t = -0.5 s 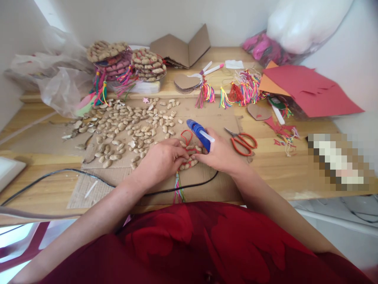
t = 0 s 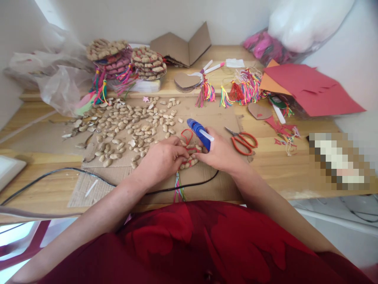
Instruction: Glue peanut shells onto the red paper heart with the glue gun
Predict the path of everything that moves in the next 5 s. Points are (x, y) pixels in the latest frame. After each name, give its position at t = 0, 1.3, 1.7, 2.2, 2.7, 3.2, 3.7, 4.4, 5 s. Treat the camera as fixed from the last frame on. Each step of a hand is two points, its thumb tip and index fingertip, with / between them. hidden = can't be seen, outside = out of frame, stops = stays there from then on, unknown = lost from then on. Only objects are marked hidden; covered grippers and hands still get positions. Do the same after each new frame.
blue hot glue gun: (201, 134) (215, 121) (215, 120) (232, 112) (225, 115) (224, 115) (215, 121) (210, 125) (215, 120)
red paper heart with peanut shells and tassel: (187, 156) (187, 156) (186, 153) (192, 150) stops
left hand: (183, 157)/(190, 160) (170, 151)/(175, 136) (175, 162)/(181, 138) (181, 157)/(190, 154) (190, 154)/(201, 148) (199, 147)/(196, 132) (194, 143)/(193, 137) (194, 144)/(195, 133) (192, 142)/(197, 139)
right hand: (195, 154)/(198, 138) (204, 127)/(207, 130) (204, 128)/(207, 129) (218, 117)/(220, 119) (212, 121)/(214, 122) (210, 124)/(213, 122) (202, 137)/(207, 129) (199, 141)/(207, 127) (201, 134)/(209, 123)

